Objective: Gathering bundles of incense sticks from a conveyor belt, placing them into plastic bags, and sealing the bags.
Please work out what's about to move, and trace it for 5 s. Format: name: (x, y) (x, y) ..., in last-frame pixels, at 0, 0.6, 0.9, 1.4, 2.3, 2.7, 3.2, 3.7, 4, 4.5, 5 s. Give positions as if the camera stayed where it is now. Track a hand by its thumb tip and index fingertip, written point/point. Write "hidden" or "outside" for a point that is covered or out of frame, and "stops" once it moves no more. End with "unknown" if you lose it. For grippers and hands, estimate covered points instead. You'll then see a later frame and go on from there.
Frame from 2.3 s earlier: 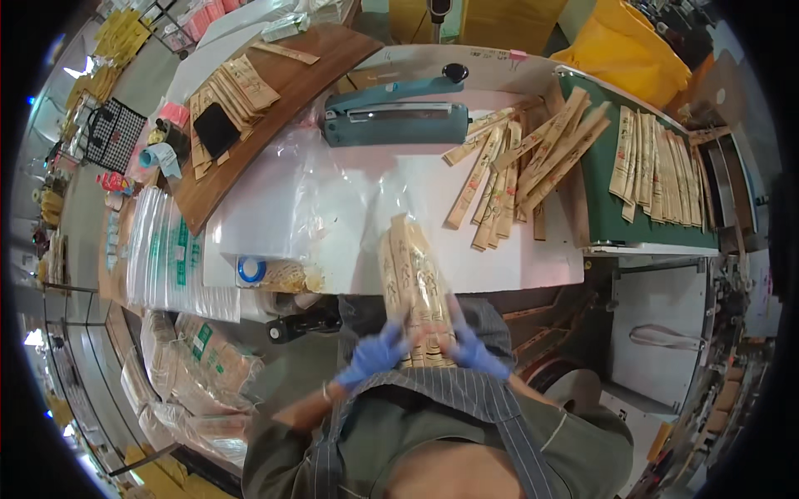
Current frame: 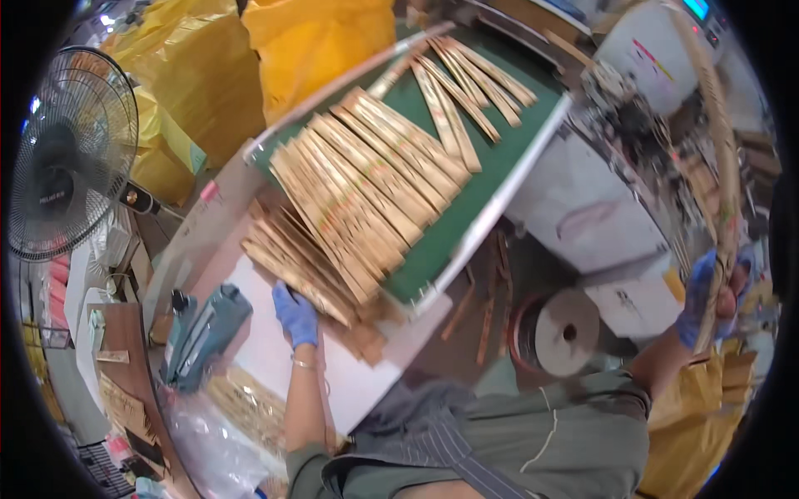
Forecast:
bundle of paper-wrapped sticks: (306, 268) (326, 283) (334, 291) (334, 291) (323, 328) (256, 324) (279, 390) (350, 444) (337, 449) (332, 465) (338, 458)
long brown paper wrapper strip: (722, 187) (565, 240) hidden hidden hidden hidden hidden hidden hidden hidden hidden
single brown stick packet: (397, 70) (397, 70) (384, 68) (346, 71) hidden hidden hidden hidden hidden hidden hidden
left hand: (295, 291)/(284, 281) (298, 290)/(279, 274) (363, 115)/(362, 103) (353, 110)/(353, 100) (306, 319)/(290, 298) (302, 405)/(210, 336) (305, 424)/(229, 369) (259, 455)/(259, 452) (219, 446)/(213, 448) (250, 457)/(251, 458) (257, 473)/(243, 468)
right hand: (710, 269)/(720, 250) (630, 252)/(627, 260) (473, 170)/(491, 137) (436, 104)/(450, 80) (310, 310)/(305, 308) (297, 408)/(249, 316) (298, 442)/(234, 410) (279, 430)/(275, 429) (270, 440)/(267, 438) (254, 466)/(261, 464) (258, 451)/(266, 452)

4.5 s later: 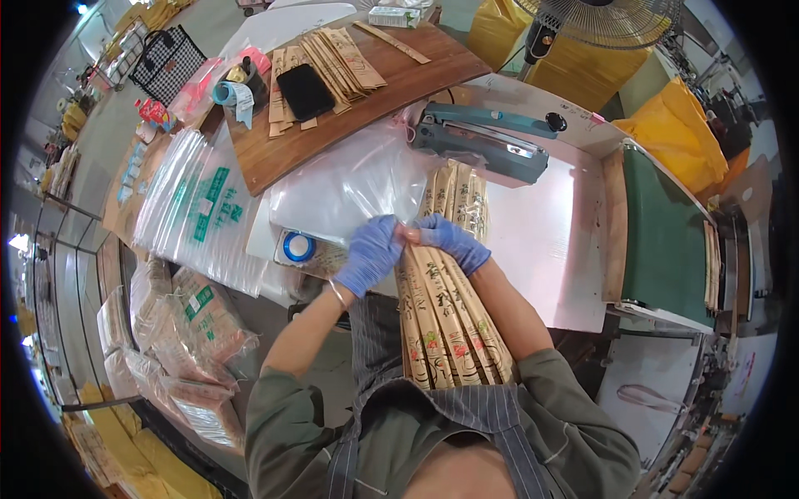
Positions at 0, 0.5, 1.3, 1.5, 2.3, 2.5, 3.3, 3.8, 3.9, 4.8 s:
bundle of paper-wrapped sticks: (446, 314) (455, 317) (497, 321) (500, 323) (555, 211) (557, 216) (572, 242) (553, 251) stops
clear plastic bag: (381, 187) (389, 205) (504, 223) (505, 287) (525, 229) (528, 234) (566, 246) (549, 263) stops
single brown stick packet: hidden hidden hidden hidden hidden hidden (691, 290) (490, 185) (447, 237) (541, 174)
single brown stick packet: (392, 42) (392, 42) (392, 42) (392, 42) (392, 42) (392, 42) (392, 42) (384, 33) (369, 29) (404, 66)
left hand: (404, 226)/(394, 227) (365, 239)/(363, 221) (495, 287)/(529, 276) (482, 352)/(518, 351) (558, 187)/(587, 168) (560, 194)/(593, 171) (593, 233)/(604, 214) (428, 50)/(412, 47) (387, 43)/(372, 41) (418, 45)/(406, 45)
right hand: (411, 234)/(408, 242) (436, 234)/(432, 242) (537, 275)/(531, 270) (533, 357)/(544, 330) (607, 224)/(612, 220) (598, 208)/(603, 205) (750, 316)/(756, 292) (514, 289)/(522, 291) (471, 294)/(481, 296) (527, 236)/(526, 223)

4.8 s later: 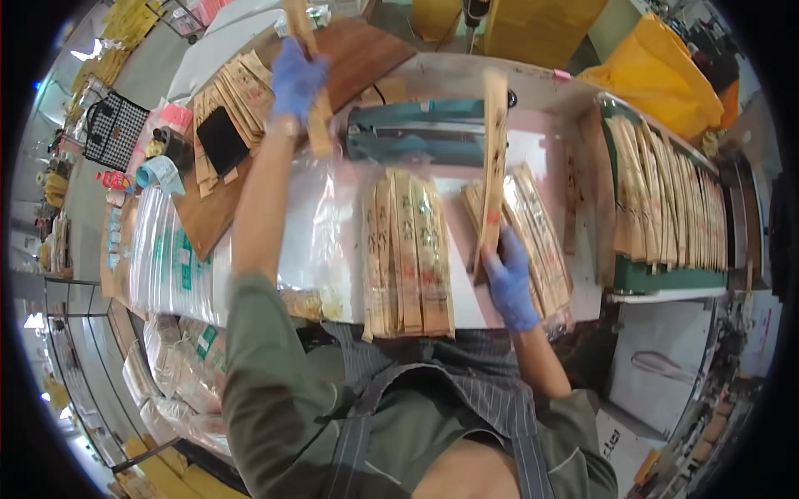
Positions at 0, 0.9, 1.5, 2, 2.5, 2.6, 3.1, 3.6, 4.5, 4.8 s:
clear bag of paper-wrapped sticks: (406, 253) (410, 246) (431, 249) (420, 248) (425, 336) (418, 347) (419, 271) (440, 216) (393, 216) (393, 216)
bundle of paper-wrapped sticks: (531, 243) (531, 243) (531, 243) (531, 243) (531, 243) (531, 243) (531, 243) (531, 243) (501, 259) (558, 266)
clear plastic bag: (534, 252) (534, 252) (534, 252) (534, 252) (534, 252) (534, 252) (534, 252) (534, 252) (494, 276) (534, 268)
teal heat sealer: (418, 133) (418, 133) (418, 133) (418, 133) (418, 133) (418, 133) (418, 133) (408, 129) (440, 135) (440, 135)
single brown stick packet: (493, 168) (437, 323) hidden hidden hidden hidden hidden hidden hidden hidden
single brown stick packet: (310, 81) (442, 304) (461, 303) hidden hidden hidden hidden hidden hidden hidden
left hand: (319, 51)/(307, 55) (407, 249)/(398, 246) (441, 240)/(437, 244) (458, 277)/(452, 273) (362, 374)/(365, 367) (323, 321)/(325, 312) (452, 291)/(426, 215) (418, 173)/(420, 170) (487, 261)/(478, 235) (470, 258)/(483, 258)
right hand: (486, 247)/(483, 231) (492, 343)/(493, 328) (480, 347)/(493, 319) (460, 292)/(478, 274) (474, 370)/(482, 368) (512, 329)/(516, 327) (463, 214)/(463, 192) (480, 74)/(478, 72) (525, 196)/(518, 170) (623, 338)/(623, 227)

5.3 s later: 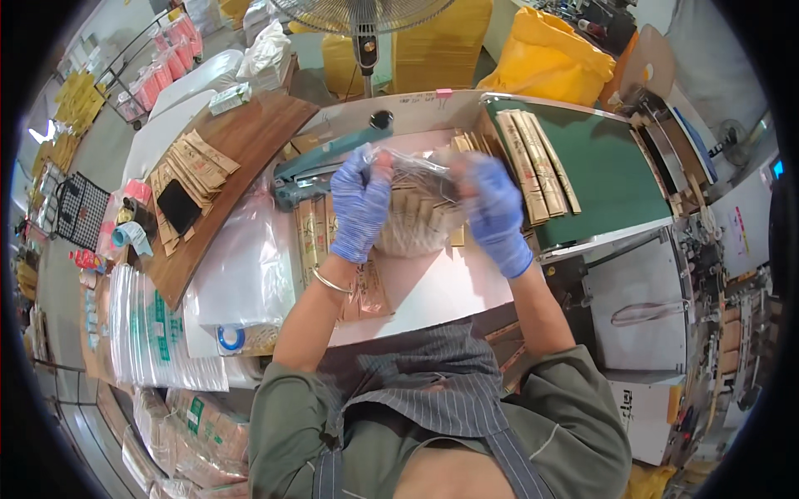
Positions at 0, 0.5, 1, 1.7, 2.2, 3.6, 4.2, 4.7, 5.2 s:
bundle of paper-wrapped sticks: (415, 212) (406, 204) (376, 220) (350, 234) (347, 242) stops
clear plastic bag: (415, 193) (401, 191) (376, 221) (350, 235) (347, 242) stops
bundle of paper-wrapped sticks: (474, 152) (474, 152) (474, 152) (474, 152) (464, 188) (351, 333) (331, 361) (334, 355) (344, 345)
clear plastic bag: hidden hidden hidden hidden hidden hidden (237, 273) (261, 276) (271, 270)
teal heat sealer: (318, 168) (318, 168) (311, 161) (342, 173) stops
left hand: (392, 158)/(390, 166) (422, 205)/(417, 197) (368, 183)/(369, 179) (407, 242)/(403, 212) (460, 181)/(427, 177) (288, 290)/(293, 290) (255, 279)/(249, 281) (256, 284)/(256, 285) (248, 297)/(255, 295)
right hand: (479, 171)/(469, 159) (442, 192)/(443, 190) (339, 96)/(340, 93) (400, 142)/(400, 139) (484, 163)/(495, 168) (354, 267)/(349, 273) (312, 287)/(313, 294) (306, 280)/(312, 291) (314, 274)/(319, 288)

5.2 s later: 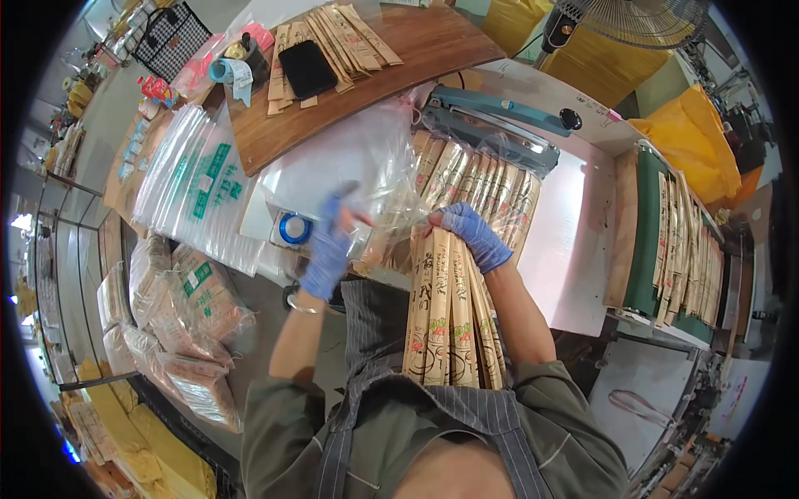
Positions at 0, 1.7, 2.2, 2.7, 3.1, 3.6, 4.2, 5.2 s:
bundle of paper-wrapped sticks: (449, 309) (618, 246) (509, 216) (478, 212) stops
clear plastic bag: (390, 187) (614, 231) (510, 210) (478, 212) stops
large plastic bag with green print: (197, 185) (197, 185) (197, 185) (197, 185) (197, 185) (212, 202) (223, 306) (358, 344)
left hand: (347, 203)/(352, 203) (625, 245)/(619, 221) (516, 168)/(511, 165) (300, 235)/(270, 254) (282, 244)/(268, 240) (268, 195)/(266, 198) (258, 362)/(265, 358) (293, 314)/(293, 303)
right hand: (437, 215)/(430, 231) (637, 239)/(646, 231) (553, 87)/(553, 86) (569, 129)/(567, 123) (550, 179)/(567, 167) (529, 218)/(536, 204) (299, 313)/(292, 274) (419, 349)/(408, 327)

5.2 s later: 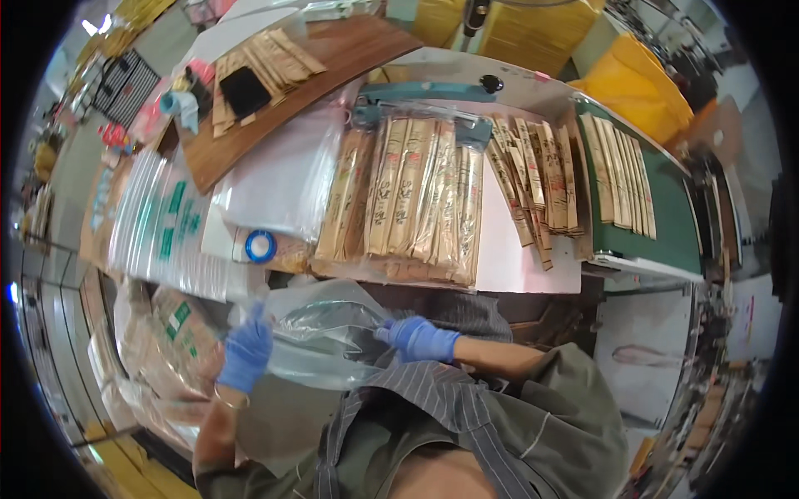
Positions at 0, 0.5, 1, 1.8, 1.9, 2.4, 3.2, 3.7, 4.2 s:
bundle of paper-wrapped sticks: (422, 193) (417, 206) (428, 222) (238, 345) (227, 352) (173, 273) hidden hidden hidden
clear plastic bag: (422, 193) (417, 206) (428, 222) hidden hidden hidden hidden hidden hidden
bundle of paper-wrapped sticks: (534, 181) (534, 181) (534, 181) (534, 181) (534, 181) (534, 181) (527, 172) (499, 189) (504, 174)
large plastic bag with green print: (322, 334) (319, 346) (307, 359) (229, 380) (213, 387) (182, 315) hidden hidden hidden
left hand: (263, 322)/(261, 311) (268, 328)/(271, 307) (260, 366)/(258, 321) (240, 278)/(245, 231) (303, 269)/(304, 226) (322, 354)/(323, 351) (487, 211)/(470, 188) (513, 163)/(508, 152) (486, 151)/(505, 150)
right hand: (395, 340)/(379, 321) (446, 195)/(453, 187) (466, 218)/(459, 211) (274, 328)/(258, 306) (302, 308)/(287, 285) (371, 254)/(388, 242) (561, 154)/(581, 157) (521, 160)/(507, 160) (508, 233)/(544, 144)

